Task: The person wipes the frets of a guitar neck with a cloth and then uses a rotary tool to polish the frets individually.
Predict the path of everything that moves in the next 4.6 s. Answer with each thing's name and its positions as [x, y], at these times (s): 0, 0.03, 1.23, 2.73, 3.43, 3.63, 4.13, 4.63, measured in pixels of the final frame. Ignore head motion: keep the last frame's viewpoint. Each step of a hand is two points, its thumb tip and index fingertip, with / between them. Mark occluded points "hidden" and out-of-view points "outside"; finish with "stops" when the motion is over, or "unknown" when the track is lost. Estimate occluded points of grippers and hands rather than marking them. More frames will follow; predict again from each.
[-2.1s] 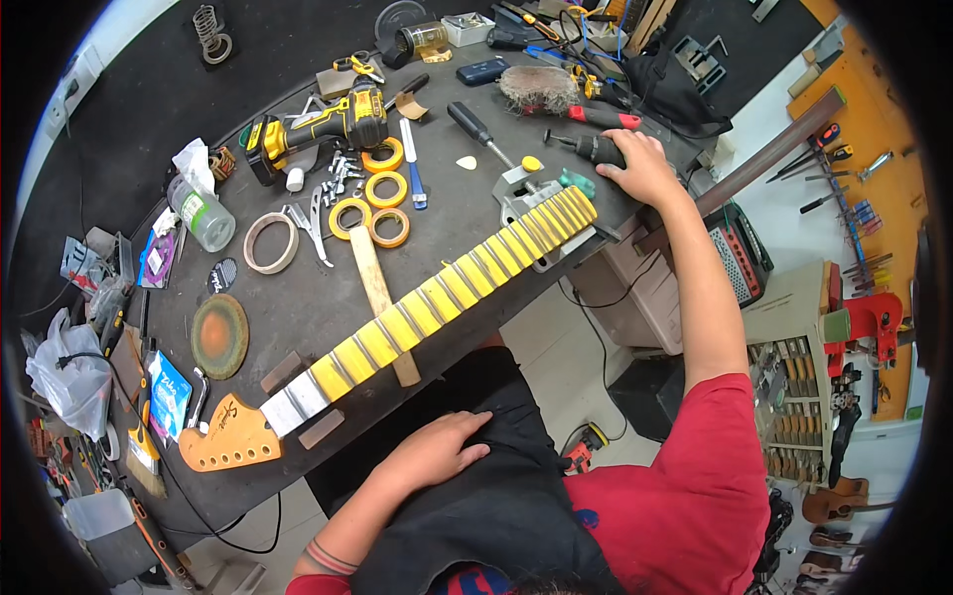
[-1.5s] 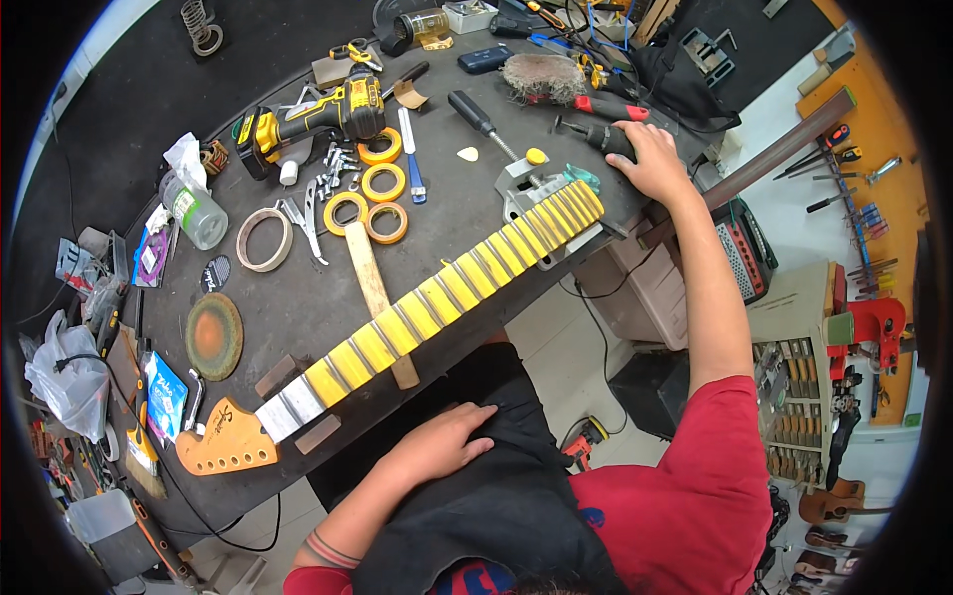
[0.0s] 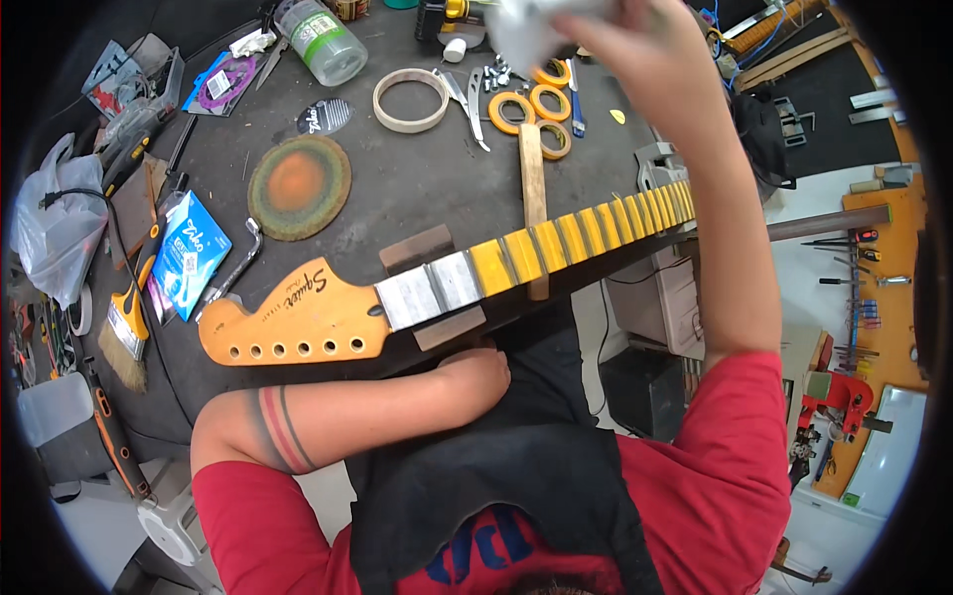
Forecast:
white cloth: [529, 27] [561, 39] [515, 246] [544, 356] [558, 346] [578, 345] [568, 289] [546, 245]
right hand: outside [584, 42]/[573, 2] [505, 241]/[525, 228] [542, 358]/[538, 338] [554, 345]/[551, 334] [569, 342]/[574, 323] [551, 283]/[565, 261] [532, 245]/[551, 233]

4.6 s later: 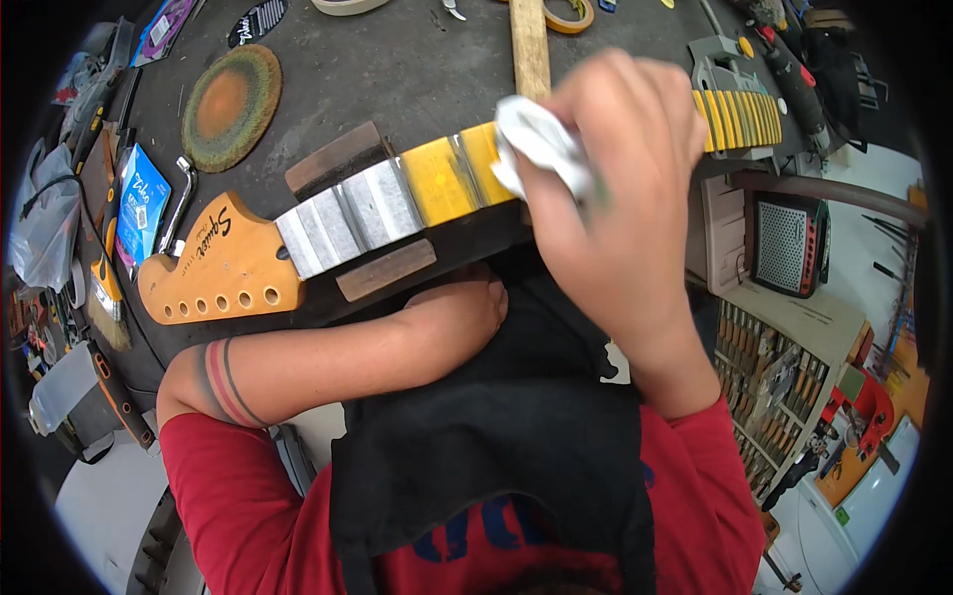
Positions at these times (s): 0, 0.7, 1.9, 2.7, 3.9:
white cloth: [536, 146] [511, 123] [552, 292] stops
right hand: [524, 146]/[549, 128] [507, 140]/[535, 114] [546, 295]/[550, 274] [546, 286]/[552, 269] [549, 276]/[556, 265]

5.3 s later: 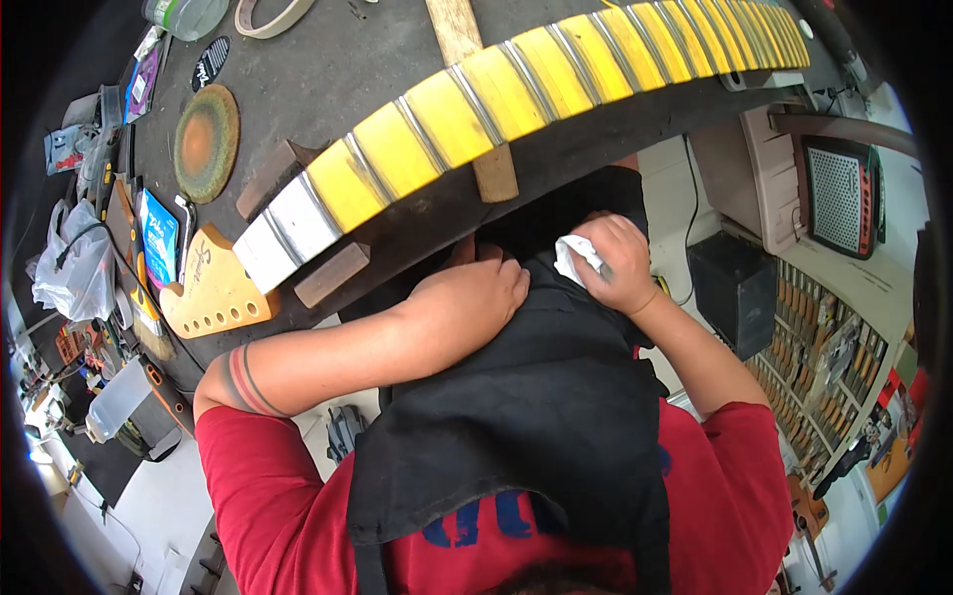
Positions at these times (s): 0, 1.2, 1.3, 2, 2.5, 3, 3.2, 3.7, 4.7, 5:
white cloth: [576, 257] [580, 260] [581, 259] [581, 261] [573, 260] [594, 251] [587, 228] hidden hidden hidden
orange and grey rotary tool: [167, 394] [167, 394] [167, 394] [167, 394] [167, 394] [167, 394] [167, 394] [167, 394] [187, 421] [174, 403]
black power plug with cord: [63, 256] [63, 256] [63, 256] [63, 256] [63, 256] [63, 256] [63, 256] [63, 256] [67, 239] [59, 234]
left hand: [487, 297]/[517, 268] [485, 304]/[523, 269] [486, 305]/[522, 269] [489, 300]/[522, 264] [476, 294]/[515, 263] [527, 304]/[539, 283] [603, 434]/[627, 414] unknown
right hand: [570, 252]/[577, 237] [575, 260]/[573, 232] [576, 259]/[572, 229] [578, 259]/[572, 225] [564, 261]/[574, 243] [585, 248]/[590, 235] [580, 231]/[590, 224] [587, 216]/[595, 210] [88, 209]/[85, 199] [78, 210]/[76, 201]

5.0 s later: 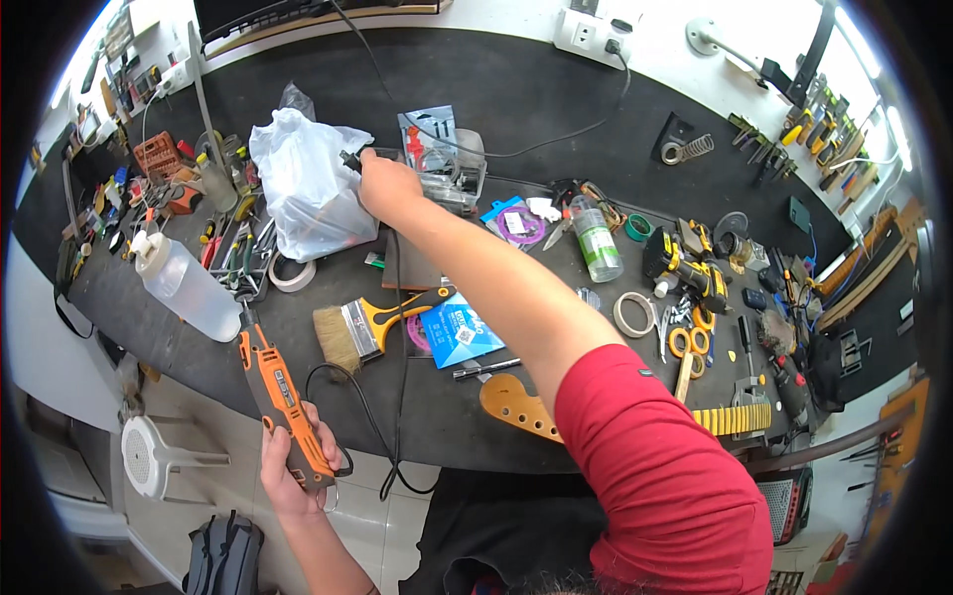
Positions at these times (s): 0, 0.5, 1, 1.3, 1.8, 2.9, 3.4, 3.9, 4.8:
white cloth: hidden hidden hidden hidden [683, 190] [625, 438] [591, 517] [600, 414] [600, 503]
orange and grey rotary tool: [283, 405] [290, 406] [288, 419] [295, 412] [263, 399] [357, 401] [394, 413] [411, 407] [395, 406]
black power plug with cord: [353, 161] [602, 38] [579, 35] hidden hidden hidden hidden hidden hidden
left hand: [272, 427]/[292, 401] [282, 439]/[294, 395] [291, 451]/[297, 409] [298, 451]/[307, 403] [282, 426]/[243, 395] [372, 424]/[329, 378] [397, 429]/[368, 383] [420, 428]/[388, 385] [405, 423]/[368, 379]
right hand: [366, 178]/[367, 168] [589, 41]/[611, 48] [580, 39]/[595, 37] [580, 28]/[588, 24] [693, 186]/[685, 155] [641, 442]/[656, 432] [607, 509]/[611, 500] [622, 421]/[639, 412] [613, 501]/[626, 489]

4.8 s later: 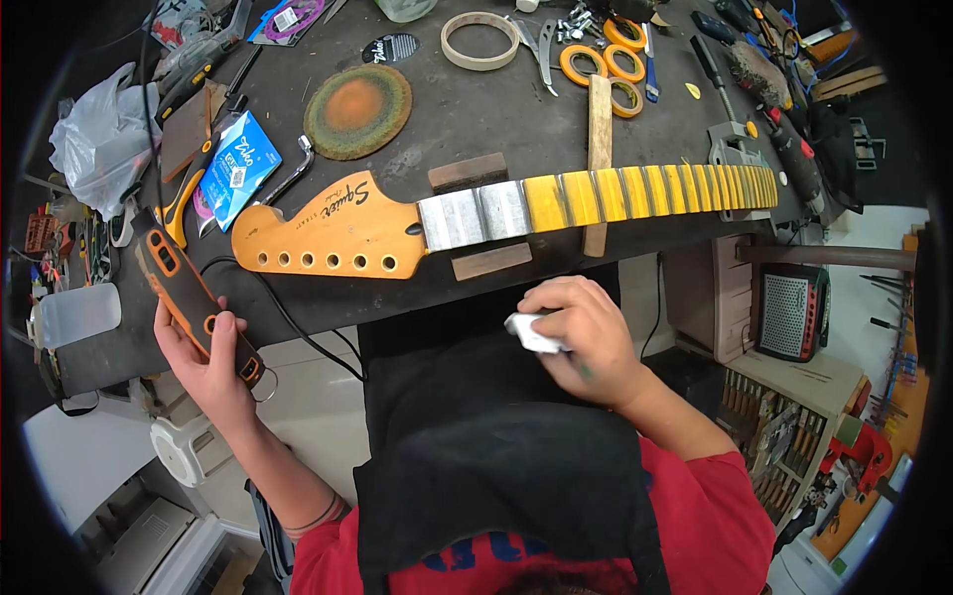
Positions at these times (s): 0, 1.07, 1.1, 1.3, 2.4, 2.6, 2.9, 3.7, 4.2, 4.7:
white cloth: [533, 332] [586, 302] [585, 302] [610, 298] [416, 25] stops
orange and grey rotary tool: [194, 302] [192, 307] [192, 308] [198, 301] [231, 348] [241, 333] [236, 353] [254, 341] [250, 340] [287, 351]
left hand: [219, 312]/[177, 283] [227, 325]/[172, 303] [229, 324]/[171, 304] [233, 317]/[175, 299] [238, 368]/[191, 319] [246, 344]/[191, 311] [226, 349]/[183, 315] [263, 340]/[202, 301] [246, 345]/[228, 298] [279, 378]/[239, 285]
right hand: [538, 337]/[539, 323] [578, 279]/[573, 257] [577, 279]/[573, 256] [603, 301]/[607, 276] [315, 423]/[326, 399] [327, 397]/[336, 395] [320, 408]/[323, 408] [347, 397]/[362, 377] [341, 413]/[334, 365] [345, 429]/[313, 367]

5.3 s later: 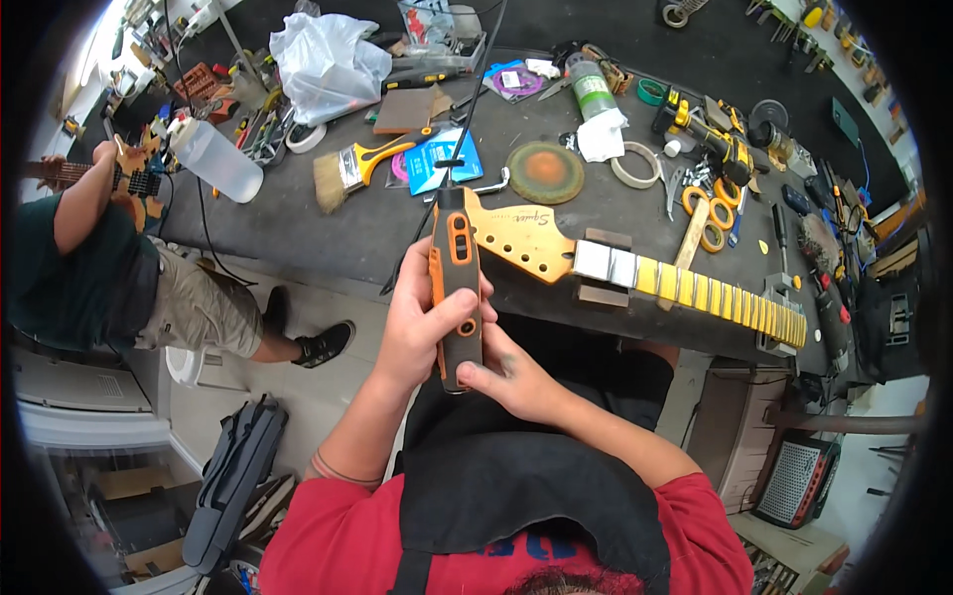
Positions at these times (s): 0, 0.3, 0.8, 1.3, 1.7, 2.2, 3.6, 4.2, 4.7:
orange and grey rotary tool: [456, 290] [438, 299] [481, 284] [529, 248] [532, 249] [533, 260] [537, 246] stops
left hand: [465, 287]/[454, 239] [432, 267]/[440, 232] [501, 326]/[492, 239] [493, 270]/[577, 227] [492, 270]/[576, 237] [496, 270]/[581, 246] [501, 256]/[582, 236] stops
right hand: [453, 368]/[451, 306] [431, 385]/[445, 336] [434, 386]/[451, 340] [523, 338]/[583, 268] [525, 335]/[581, 267] [532, 337]/[581, 272] [544, 334]/[582, 265] stops

